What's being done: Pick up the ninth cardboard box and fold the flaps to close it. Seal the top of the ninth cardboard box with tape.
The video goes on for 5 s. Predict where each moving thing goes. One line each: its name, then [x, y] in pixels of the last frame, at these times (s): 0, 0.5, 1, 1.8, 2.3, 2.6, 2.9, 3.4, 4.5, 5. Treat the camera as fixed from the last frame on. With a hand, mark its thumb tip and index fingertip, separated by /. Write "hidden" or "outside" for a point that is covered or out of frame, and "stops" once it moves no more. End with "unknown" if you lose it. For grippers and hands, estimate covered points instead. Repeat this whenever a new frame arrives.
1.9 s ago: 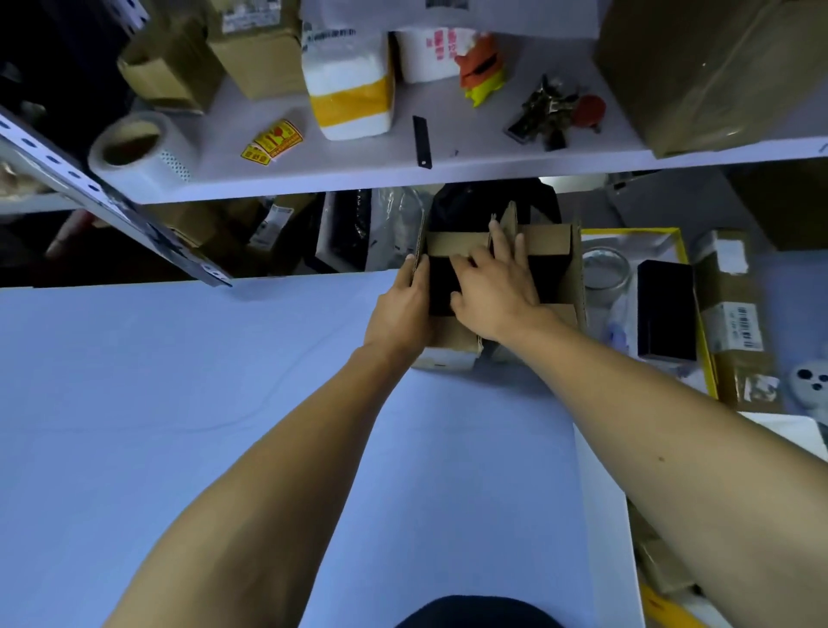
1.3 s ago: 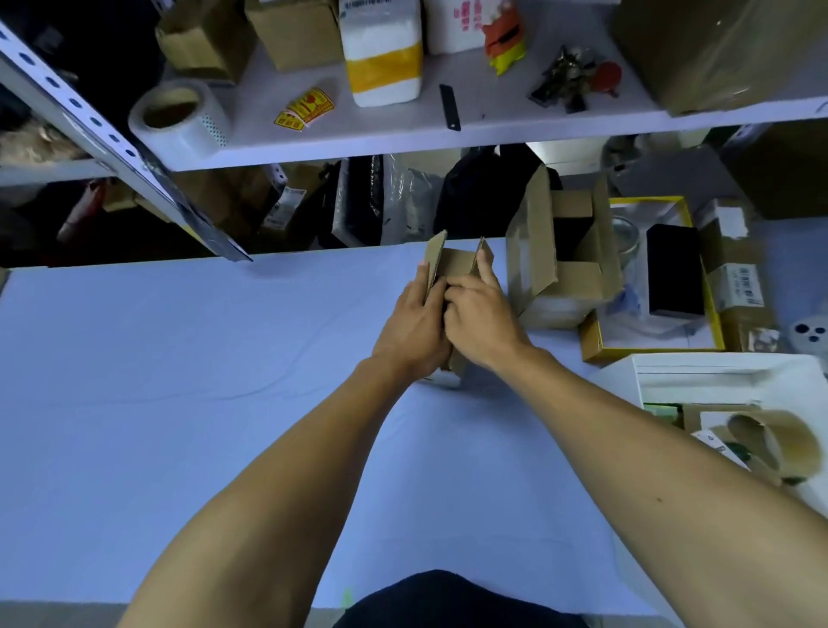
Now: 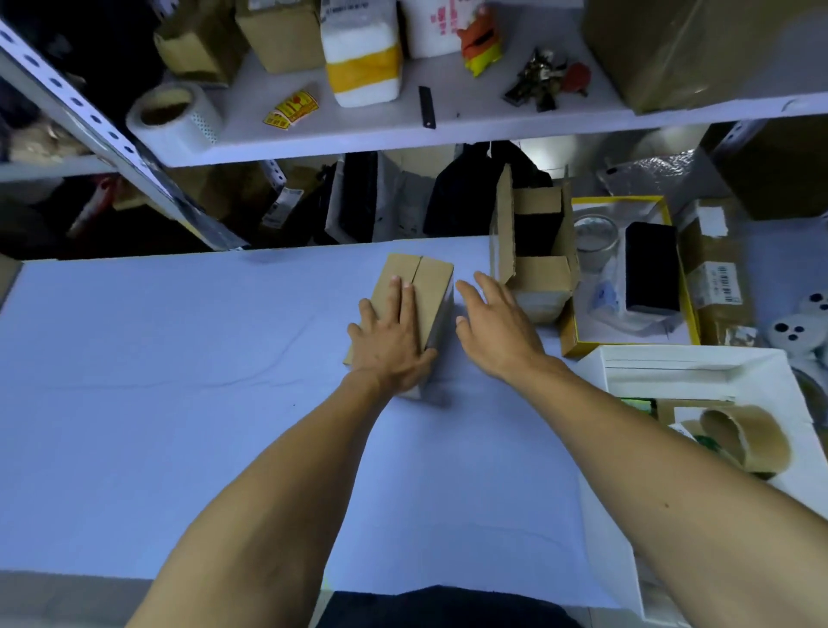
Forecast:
small brown cardboard box: [405, 319] [174, 377] outside outside outside outside outside outside outside outside
left hand: [431, 347]/[403, 284] [238, 383]/[165, 320] outside outside outside outside outside outside outside outside
right hand: [461, 315]/[463, 278] [270, 353]/[264, 297] outside outside outside outside outside outside outside outside

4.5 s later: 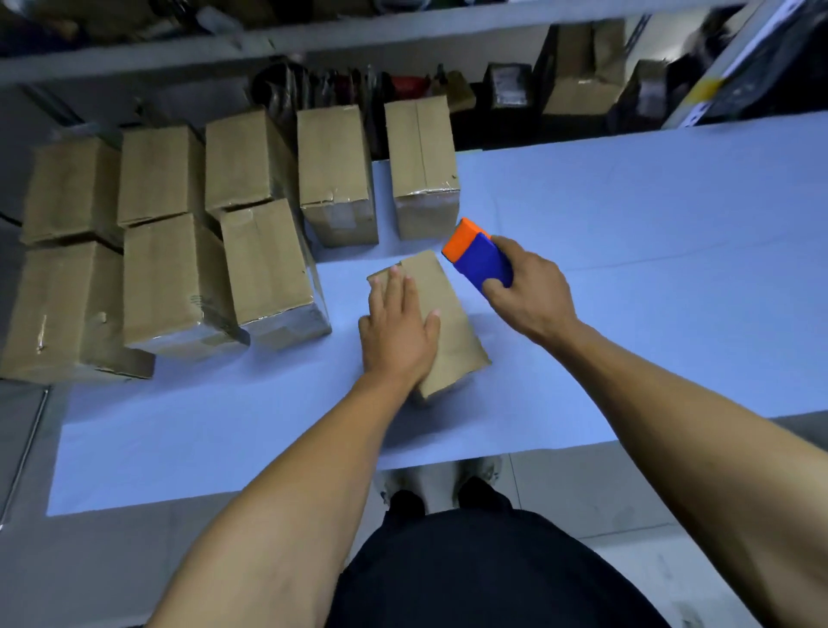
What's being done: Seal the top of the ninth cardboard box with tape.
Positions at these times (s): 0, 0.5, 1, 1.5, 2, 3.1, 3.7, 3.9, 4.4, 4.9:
small brown cardboard box: [431, 326] [452, 343] [452, 361] [453, 362] [454, 366] [453, 370] [453, 370] [453, 370] [453, 370] [463, 373]
orange and blue tape dispenser: [480, 258] [469, 282] [457, 296] [448, 287] [426, 296] [433, 298] [436, 305] [447, 310] [450, 309] [455, 311]
left hand: [433, 309]/[404, 274] [433, 318]/[422, 282] [403, 321]/[391, 312] [399, 313]/[392, 299] [400, 310]/[404, 323] [379, 301]/[385, 306] [382, 304]/[391, 314] [373, 316]/[381, 325] [382, 313]/[393, 325] [393, 327]/[392, 345]
right hand: [495, 281]/[490, 241] [454, 301]/[466, 252] [432, 303]/[457, 274] [419, 300]/[437, 268] [394, 309]/[409, 272] [418, 314]/[411, 259] [423, 319]/[419, 274] [435, 321]/[428, 274] [440, 320]/[434, 275] [443, 322]/[439, 276]

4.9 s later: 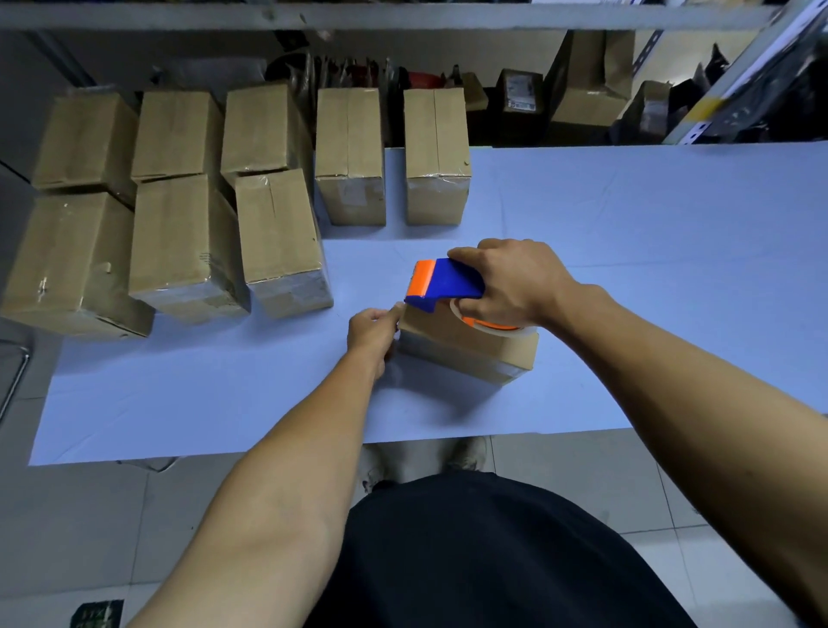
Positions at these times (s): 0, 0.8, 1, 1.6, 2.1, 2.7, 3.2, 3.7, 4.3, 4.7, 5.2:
small brown cardboard box: [466, 341] [478, 338] [480, 341] [470, 336] [474, 333] [487, 330] [493, 332] [507, 337] [506, 337] [514, 340] [515, 339]
orange and blue tape dispenser: [459, 289] [480, 286] [501, 299] [483, 294] [493, 297] [518, 311] [534, 316] [576, 342] [576, 353] stops
left hand: [397, 303]/[395, 319] [404, 291]/[419, 286] [404, 291]/[418, 284] [410, 267]/[420, 276] [436, 254]/[425, 292] [417, 261]/[412, 298] [426, 259]/[410, 286] [437, 258]/[419, 290] [434, 262]/[415, 292] [443, 267]/[425, 249] [513, 324]/[509, 276]
right hand: [450, 292]/[449, 249] [468, 289]/[486, 264] [492, 303]/[508, 274] [474, 296]/[494, 276] [485, 300]/[502, 272] [513, 315]/[524, 285] [533, 322]/[538, 291] [577, 353]/[574, 310] [579, 368]/[578, 322] [574, 369]/[578, 313] [575, 369]/[584, 311]

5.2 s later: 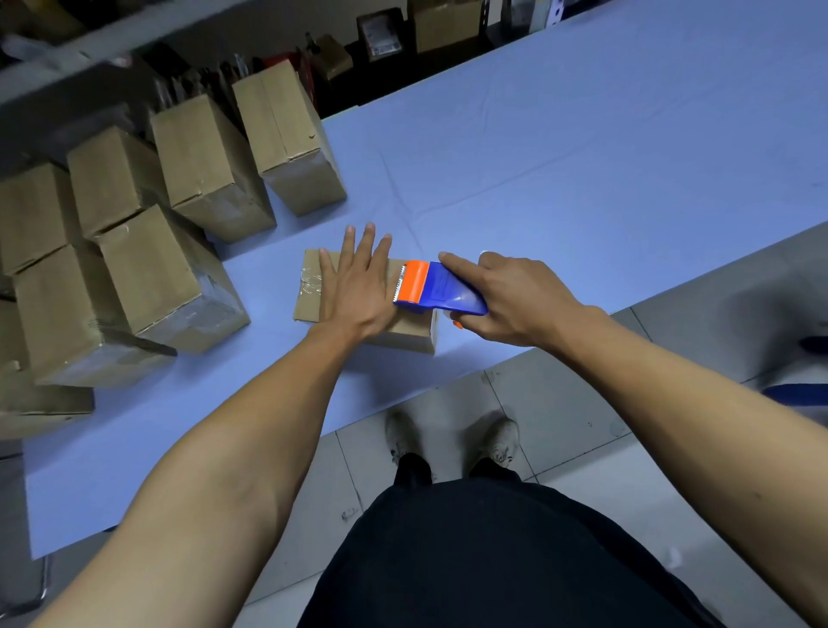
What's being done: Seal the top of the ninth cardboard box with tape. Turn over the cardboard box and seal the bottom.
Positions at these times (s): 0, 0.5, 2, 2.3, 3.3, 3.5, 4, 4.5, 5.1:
small brown cardboard box: [366, 299] [369, 298] [376, 290] [372, 291] [369, 294] [367, 294] [357, 322] [381, 346] [366, 352]
orange and blue tape dispenser: [446, 291] [482, 294] [467, 302] [461, 298] [479, 315] [461, 307] [487, 265] [460, 248] [439, 227]
left hand: [399, 280]/[382, 233] [405, 263]/[388, 236] [437, 284]/[428, 268] [431, 287]/[429, 262] [434, 290]/[428, 272] [435, 293]/[427, 270] [399, 244]/[375, 262] [364, 247]/[364, 279] [389, 215]/[393, 224]
right hand: [453, 304]/[444, 244] [486, 312]/[477, 258] [457, 313]/[479, 283] [450, 306]/[473, 285] [452, 316]/[461, 308] [451, 311]/[472, 295] [466, 257]/[489, 234] [438, 244]/[456, 210] [416, 236]/[435, 177]

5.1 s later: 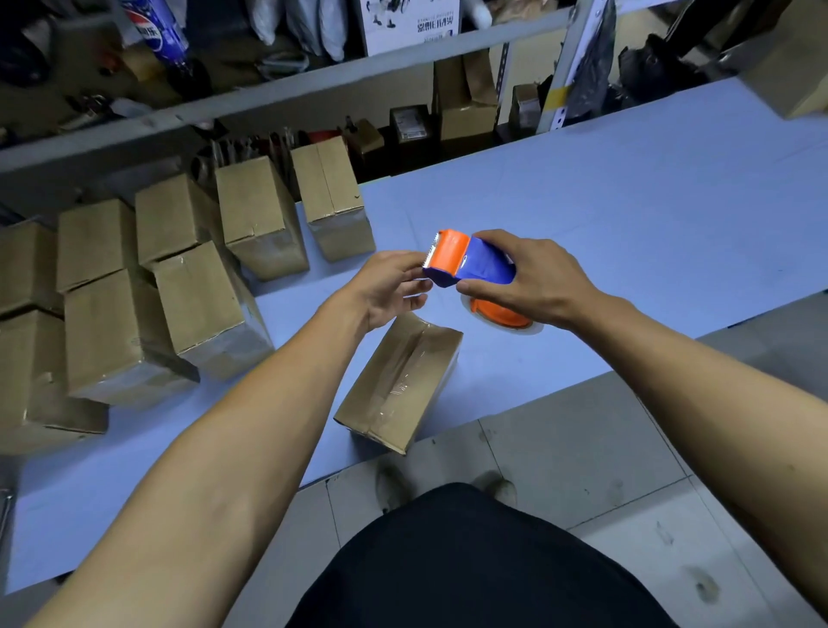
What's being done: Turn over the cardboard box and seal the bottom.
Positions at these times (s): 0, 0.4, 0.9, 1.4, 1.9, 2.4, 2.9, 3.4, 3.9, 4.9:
small brown cardboard box: [400, 382] [400, 382] [400, 382] [404, 378] [408, 380] [397, 379] [405, 383] [405, 377] [411, 386] [420, 378]
orange and blue tape dispenser: [479, 273] [471, 295] [484, 333] [481, 330] [482, 333] [482, 331] [517, 347] [504, 342] [488, 336] [482, 332]
left hand: [433, 262]/[437, 269] [417, 269]/[417, 278] [394, 290]/[395, 299] [397, 295]/[399, 303] [370, 294]/[362, 280] [451, 362]/[427, 312] [450, 364]/[427, 312] [446, 368]/[459, 325] [451, 370]/[458, 324] [405, 327]/[400, 319]
right hand: [461, 278]/[476, 233] [473, 306]/[475, 270] [482, 341]/[488, 306] [478, 340]/[486, 295] [480, 343]/[489, 291] [479, 346]/[487, 289] [510, 358]/[515, 303] [492, 356]/[506, 323] [491, 345]/[504, 334] [457, 319]/[459, 337]

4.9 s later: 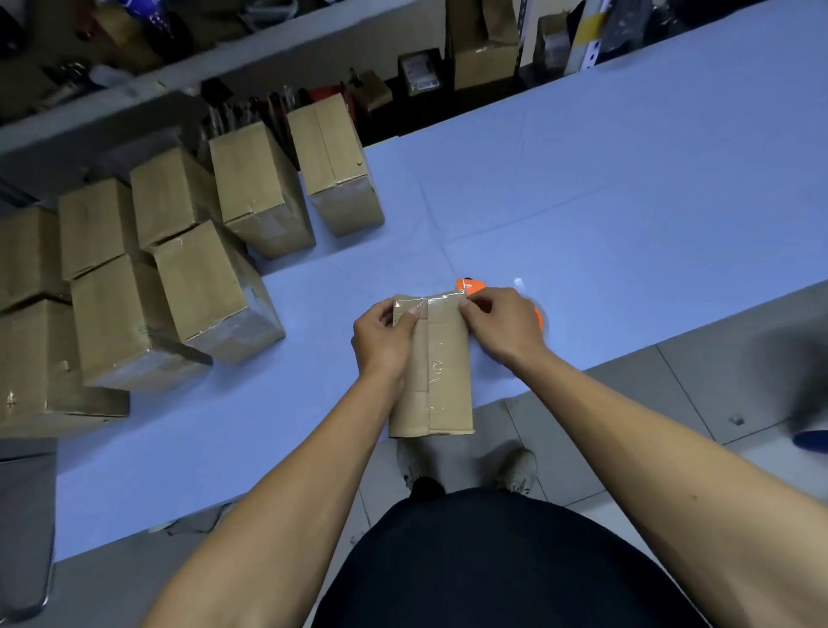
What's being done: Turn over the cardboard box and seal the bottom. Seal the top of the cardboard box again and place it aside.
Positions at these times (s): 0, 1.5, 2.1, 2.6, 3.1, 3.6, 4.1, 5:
small brown cardboard box: [431, 365] [395, 287] [393, 285] [392, 307] [394, 347] [390, 349] [385, 337] [413, 345]
left hand: [414, 310]/[408, 301] [376, 309]/[357, 296] [371, 292]/[368, 281] [357, 265]/[372, 265] [356, 318]/[364, 324] [369, 314]/[364, 267] [369, 320]/[353, 313] [423, 325]/[399, 289]
right hand: [471, 301]/[473, 320] [426, 289]/[440, 291] [420, 285]/[405, 284] [396, 257]/[409, 232] [403, 329]/[407, 305] [422, 325]/[413, 320] [435, 306]/[441, 305] [477, 339]/[496, 301]

